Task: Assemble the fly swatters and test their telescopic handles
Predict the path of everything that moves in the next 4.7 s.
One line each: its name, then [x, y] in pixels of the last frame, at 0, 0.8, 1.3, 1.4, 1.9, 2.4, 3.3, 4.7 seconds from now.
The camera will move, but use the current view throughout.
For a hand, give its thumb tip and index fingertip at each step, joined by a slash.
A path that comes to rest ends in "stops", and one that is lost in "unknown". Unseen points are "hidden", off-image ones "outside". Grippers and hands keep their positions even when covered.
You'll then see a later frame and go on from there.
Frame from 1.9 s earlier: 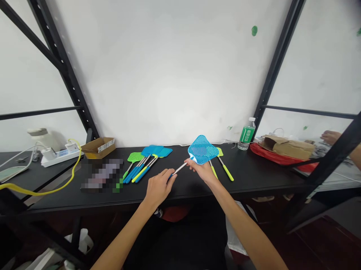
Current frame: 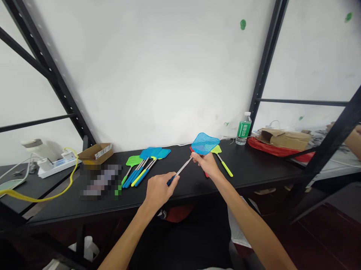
blue telescopic fly swatter: [190, 159] [190, 160] [191, 159] [191, 159] [189, 158] [194, 158] [192, 157] [196, 155]
left hand: [178, 177]/[177, 178] [175, 179]/[175, 188] [175, 179]/[175, 188] [175, 179]/[175, 188] [174, 178]/[175, 187] [178, 181]/[179, 188] [178, 181]/[175, 186] [176, 181]/[174, 191]
right hand: [192, 153]/[192, 156] [207, 142]/[198, 145] [204, 143]/[197, 145] [202, 145]/[195, 146] [193, 152]/[190, 153] [199, 147]/[197, 151] [193, 150]/[188, 156] [198, 147]/[194, 153]

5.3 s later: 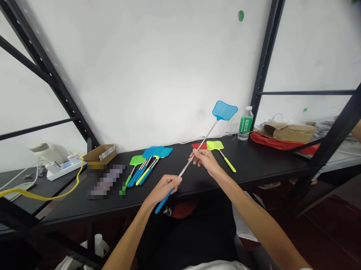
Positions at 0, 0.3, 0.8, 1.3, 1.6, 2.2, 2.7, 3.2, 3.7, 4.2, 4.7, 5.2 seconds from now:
blue telescopic fly swatter: [197, 151] [202, 153] [196, 154] [188, 155] [183, 158] [177, 155] [160, 154] [156, 154] [143, 155] [140, 157] [147, 159] [152, 159]
left hand: [181, 178]/[173, 190] [182, 181]/[170, 194] [162, 183]/[149, 195] [145, 185]/[133, 194] [137, 187]/[130, 196] [140, 168]/[139, 164] [151, 159]/[157, 164] [137, 156]/[140, 163] [118, 159]/[118, 165] [120, 158]/[118, 166] [95, 161]/[103, 172] [101, 164]/[101, 175]
right hand: [193, 149]/[191, 157] [209, 138]/[207, 146] [213, 136]/[211, 142] [213, 135]/[211, 142] [215, 135]/[213, 142] [211, 138]/[208, 141] [203, 142]/[199, 144] [202, 142]/[198, 143] [221, 135]/[216, 135] [228, 134]/[220, 136] [239, 133]/[232, 137] [243, 136]/[236, 139]

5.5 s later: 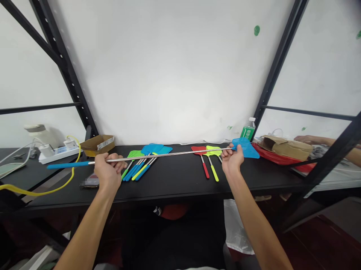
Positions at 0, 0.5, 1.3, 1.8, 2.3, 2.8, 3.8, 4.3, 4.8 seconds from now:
blue telescopic fly swatter: [156, 156] [161, 152] [176, 156] [193, 152] [196, 155] [207, 155] [214, 153] [199, 147] [198, 147]
left hand: [111, 152]/[110, 165] [110, 148]/[113, 163] [135, 153]/[135, 169] [136, 153]/[131, 169] [150, 157]/[149, 173] [165, 161]/[158, 180] [190, 179]/[187, 189] [187, 176]/[187, 188] [189, 180]/[182, 189]
right hand: [238, 145]/[232, 147] [237, 141]/[228, 144] [228, 143]/[218, 147] [238, 142]/[228, 145] [224, 144]/[213, 148] [235, 140]/[224, 145] [221, 140]/[212, 147] [189, 161]/[185, 164] [184, 168]/[186, 170]

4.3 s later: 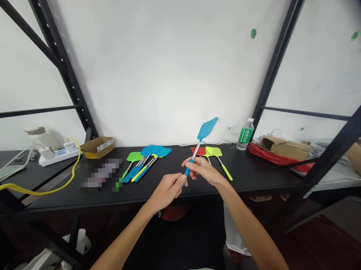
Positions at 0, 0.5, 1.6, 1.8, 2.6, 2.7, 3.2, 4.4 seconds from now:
blue telescopic fly swatter: [197, 148] [197, 148] [191, 156] [191, 155] [192, 153] stops
left hand: [187, 177]/[186, 189] [189, 181]/[182, 190] [187, 183]/[185, 193] [187, 185]/[186, 194] [188, 187]/[187, 195] stops
right hand: [188, 162]/[184, 165] [184, 170]/[185, 172] [188, 165]/[192, 170] [191, 164]/[192, 162] [196, 154]/[193, 155] [196, 153]/[194, 154] [201, 151]/[197, 149] [200, 155]/[196, 152]

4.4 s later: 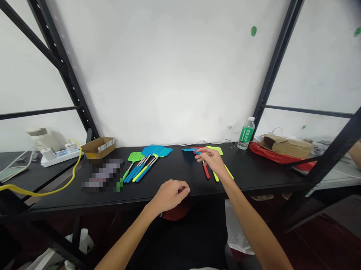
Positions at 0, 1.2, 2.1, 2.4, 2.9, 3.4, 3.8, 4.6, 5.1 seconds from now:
blue telescopic fly swatter: [195, 151] [192, 160] stops
blue telescopic fly swatter: [155, 161] [155, 161] [155, 161] [155, 161] [157, 163] [155, 163] [155, 163] [184, 159] [186, 159]
left hand: [189, 188]/[188, 195] [188, 189]/[187, 197] [165, 174]/[166, 173] [158, 175]/[156, 172] [156, 174]/[155, 172] [148, 172]/[151, 166] [148, 170]/[151, 165] [169, 167]/[171, 167] [168, 168]/[169, 167]
right hand: [201, 154]/[196, 152] [190, 178]/[189, 176] [190, 177]/[192, 178] [190, 176]/[192, 177] [189, 176]/[192, 178] [189, 177]/[192, 178] [190, 176]/[192, 178] [208, 146]/[207, 142] [203, 150]/[203, 151]

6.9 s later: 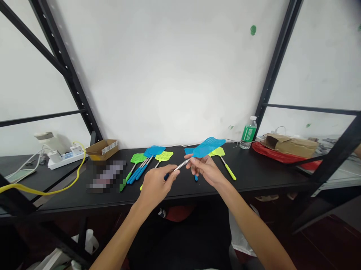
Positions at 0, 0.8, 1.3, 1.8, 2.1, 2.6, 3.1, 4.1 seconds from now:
blue telescopic fly swatter: [191, 159] [195, 160] [198, 159] [202, 158] [207, 158] [205, 154] [202, 157] [199, 157]
left hand: [178, 171]/[179, 170] [188, 177]/[189, 186] [190, 178]/[188, 189] [189, 180]/[181, 190] [191, 183]/[181, 193] [185, 182]/[187, 184] [183, 175]/[182, 181] [152, 168]/[151, 169]
right hand: [192, 159]/[185, 158] [200, 150]/[196, 154] [203, 149]/[199, 152] [209, 145]/[206, 149] [220, 141]/[217, 144] [218, 140]/[209, 145] [207, 146]/[199, 156] [231, 141]/[227, 147]

